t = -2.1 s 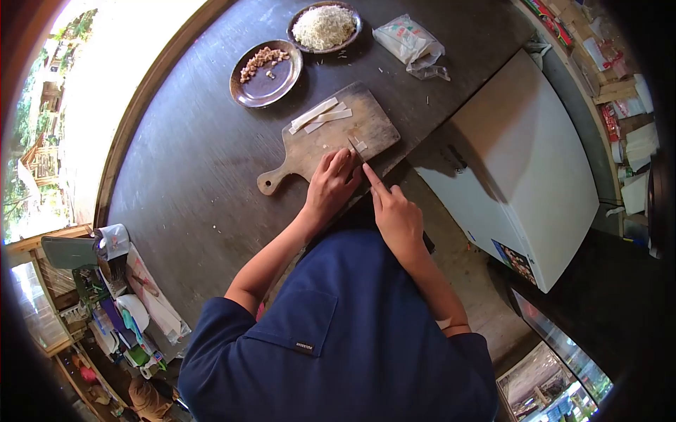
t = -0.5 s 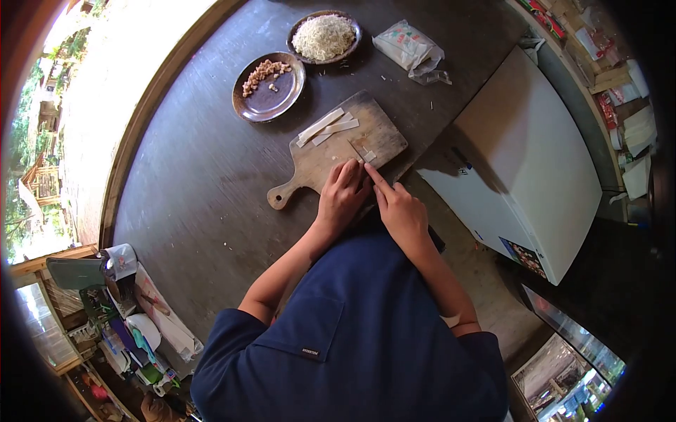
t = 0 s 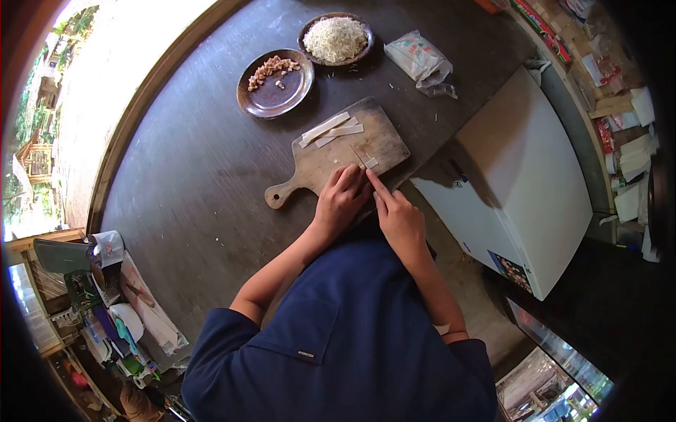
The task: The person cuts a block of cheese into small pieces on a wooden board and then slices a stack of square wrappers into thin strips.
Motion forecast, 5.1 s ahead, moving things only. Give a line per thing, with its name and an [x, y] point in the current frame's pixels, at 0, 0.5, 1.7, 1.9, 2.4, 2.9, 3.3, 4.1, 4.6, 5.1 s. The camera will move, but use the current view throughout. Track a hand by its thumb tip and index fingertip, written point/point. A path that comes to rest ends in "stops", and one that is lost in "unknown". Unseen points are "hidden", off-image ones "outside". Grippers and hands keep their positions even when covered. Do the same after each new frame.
small kitchen knife: [362, 164] [365, 167] [370, 180] [361, 169] [362, 171] [362, 170] [363, 173] [368, 182] [366, 180] [364, 178]
right hand: [375, 199]/[369, 172] [377, 198]/[369, 171] [385, 217]/[379, 191] [378, 203]/[371, 177] [377, 203]/[371, 177] [375, 204]/[369, 177] [376, 204]/[370, 178] [380, 216]/[374, 190] [378, 214]/[371, 188] [375, 210]/[369, 184]

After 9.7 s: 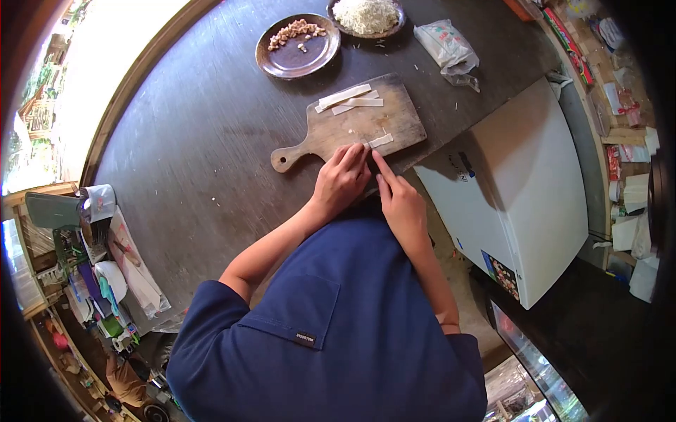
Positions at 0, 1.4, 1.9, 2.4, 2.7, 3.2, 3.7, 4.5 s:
small kitchen knife: [370, 147] [373, 160] [373, 160] [370, 158] [366, 145] [365, 150] [369, 155] [363, 151]
right hand: [378, 178]/[375, 151] [384, 194]/[379, 167] [383, 197]/[380, 169] [380, 195]/[377, 170] [375, 183]/[372, 157] [374, 187]/[372, 158] [379, 193]/[377, 168] [371, 185]/[369, 158]

